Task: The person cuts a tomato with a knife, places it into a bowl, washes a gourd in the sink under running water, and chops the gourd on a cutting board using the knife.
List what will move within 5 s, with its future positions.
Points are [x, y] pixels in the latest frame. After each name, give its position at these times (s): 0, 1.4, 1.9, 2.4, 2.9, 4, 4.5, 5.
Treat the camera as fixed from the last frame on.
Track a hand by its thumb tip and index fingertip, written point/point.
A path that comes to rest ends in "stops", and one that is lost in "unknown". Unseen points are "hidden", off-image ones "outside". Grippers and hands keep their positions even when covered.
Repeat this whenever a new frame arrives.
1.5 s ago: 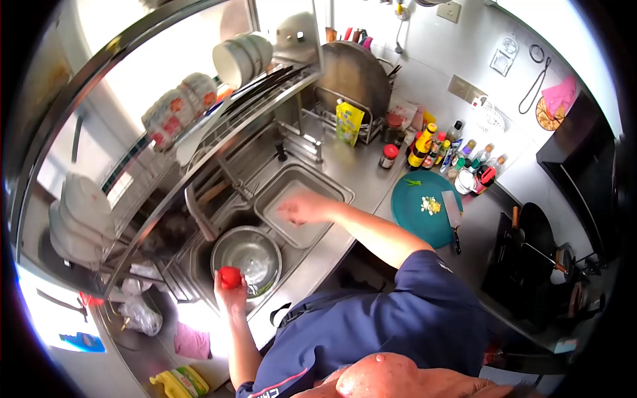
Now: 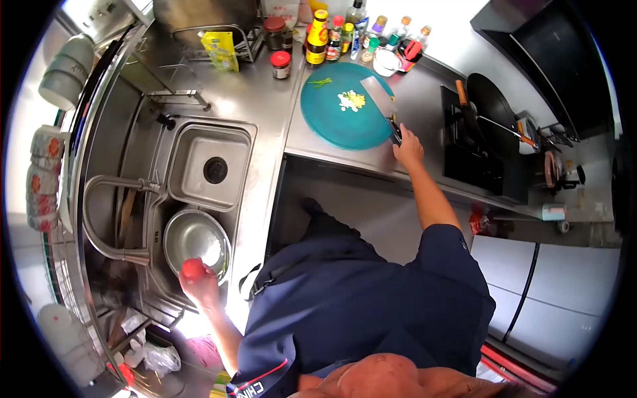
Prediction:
red tomato: [193, 270] [181, 268] [176, 266] [176, 266] [177, 264] [173, 266] stops
steel cleaver with black handle: [382, 104] [180, 254] [189, 280] [192, 276] [192, 272] [191, 274] hidden hidden
left hand: [178, 270]/[189, 260] [168, 278]/[174, 255] [164, 275]/[165, 255] [163, 274]/[165, 255] [162, 271]/[165, 252] [161, 273]/[163, 254] [158, 274]/[154, 249] [171, 271]/[154, 247]
right hand: [396, 145]/[403, 123] [235, 239]/[246, 249] [238, 263]/[251, 262] [241, 264]/[255, 260] stops

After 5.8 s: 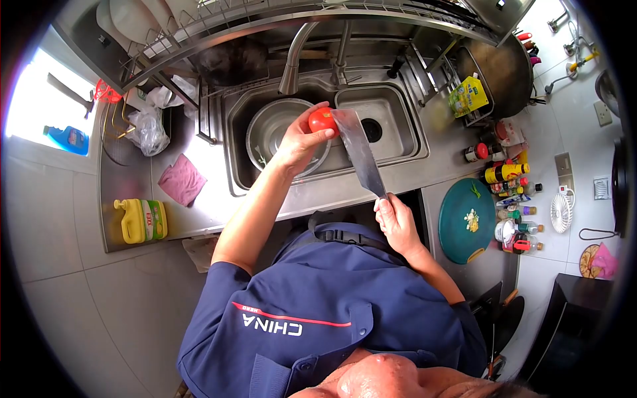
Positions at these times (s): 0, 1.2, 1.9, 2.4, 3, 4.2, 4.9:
steel cleaver with black handle: [360, 156] [362, 156] [362, 158] [364, 157] [377, 153] [355, 156] [355, 156]
left hand: [335, 133]/[328, 104] [319, 119]/[330, 109] [320, 121]/[332, 111] [323, 124]/[335, 110] [299, 112]/[314, 110] [307, 119]/[328, 110] [309, 119]/[326, 108]
right hand: [382, 200]/[378, 213] [383, 200]/[379, 213] [384, 202]/[380, 215] [386, 203]/[383, 216] [397, 198]/[387, 212] [380, 200]/[378, 212] [381, 200]/[378, 212]

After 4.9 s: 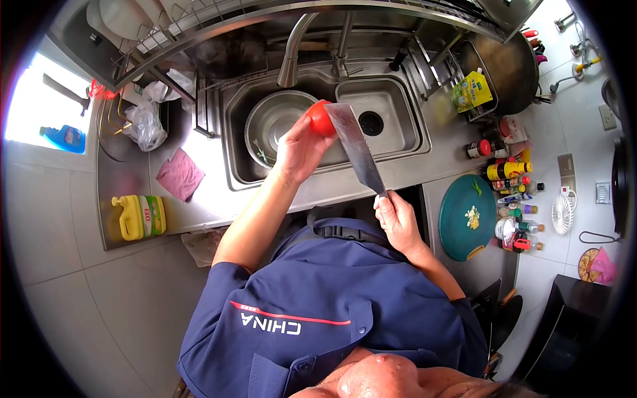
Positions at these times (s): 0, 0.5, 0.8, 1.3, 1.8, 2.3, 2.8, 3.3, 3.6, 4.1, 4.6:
red tomato: [322, 118] [323, 117] [323, 116] [326, 120] [329, 122] [324, 124] [321, 129] [324, 135] [325, 138] [326, 143] [308, 118]
steel cleaver with black handle: [355, 152] [358, 151] [358, 152] [364, 153] [365, 155] [367, 158] [372, 165] [373, 170] [371, 171] [372, 170] [402, 148]
left hand: [308, 114]/[326, 102] [310, 114]/[328, 103] [311, 111]/[329, 102] [322, 117]/[327, 97] [332, 129]/[325, 96] [330, 144]/[320, 87] [322, 153]/[328, 86] [320, 156]/[341, 91] [320, 155]/[347, 100] [324, 154]/[351, 105] [307, 122]/[311, 104]

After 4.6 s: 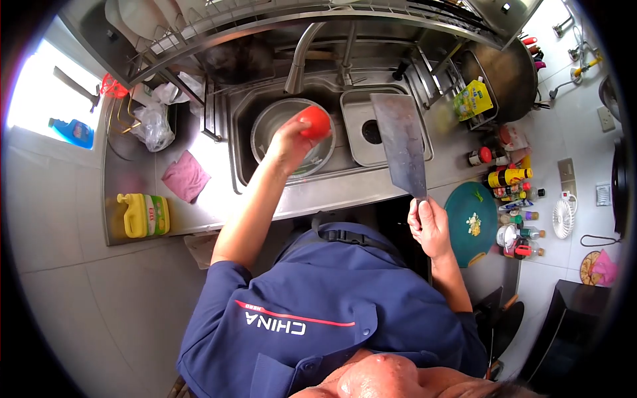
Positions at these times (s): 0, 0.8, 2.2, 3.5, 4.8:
red tomato: [314, 122] [322, 129] [328, 130] [342, 138] [340, 134]
steel cleaver with black handle: [403, 151] [367, 161] [365, 166] [371, 157] [377, 162]
left hand: [313, 126]/[317, 109] [303, 117]/[326, 116] [310, 122]/[334, 117] [329, 130]/[351, 122] [341, 144]/[351, 117]
right hand: [423, 202]/[413, 215] [393, 207]/[391, 217] [387, 209]/[387, 217] [391, 204]/[389, 215] [400, 209]/[397, 220]

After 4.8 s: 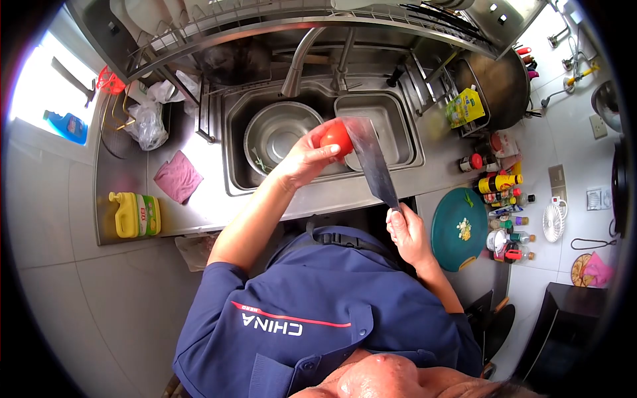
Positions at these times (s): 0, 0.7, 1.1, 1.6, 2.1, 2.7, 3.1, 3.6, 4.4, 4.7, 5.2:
red tomato: [336, 138] [331, 138] [331, 135] [331, 134] [335, 139] [335, 137] [335, 138] [322, 134] [330, 131] [326, 135] [330, 140]
steel cleaver with black handle: [372, 166] [372, 169] [371, 169] [371, 168] [373, 170] [374, 169] [372, 169] [391, 159] [382, 161] [380, 163] [376, 166]
left hand: [338, 147]/[347, 121] [338, 159]/[341, 115] [336, 159]/[337, 118] [335, 163]/[340, 115] [336, 167]/[345, 109] [339, 164]/[343, 119] [325, 137]/[336, 111] [314, 123]/[328, 114] [311, 120]/[337, 120] [302, 117]/[335, 122] [314, 131]/[338, 120]
right hand: [394, 212]/[390, 223] [396, 215]/[393, 226] [397, 215]/[394, 226] [398, 216]/[394, 226] [399, 217]/[396, 228] [399, 214]/[394, 226] [398, 214]/[394, 226] [412, 208]/[402, 222] [404, 208]/[394, 222] unknown

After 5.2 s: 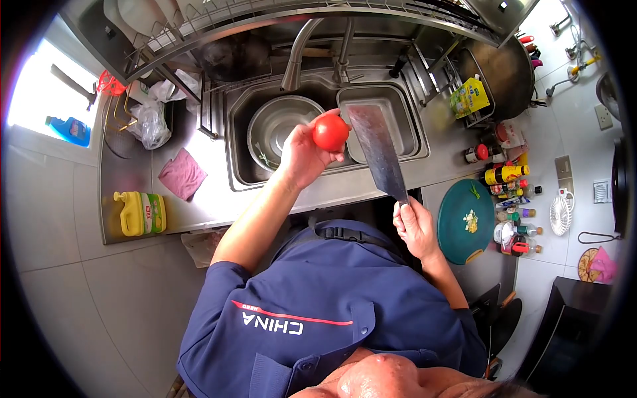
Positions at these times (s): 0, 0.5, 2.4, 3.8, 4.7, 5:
left hand: [314, 123]/[338, 111] [314, 117]/[341, 114] [323, 118]/[342, 118] [342, 136]/[338, 98] [340, 154]/[332, 86] [336, 155]/[337, 87]

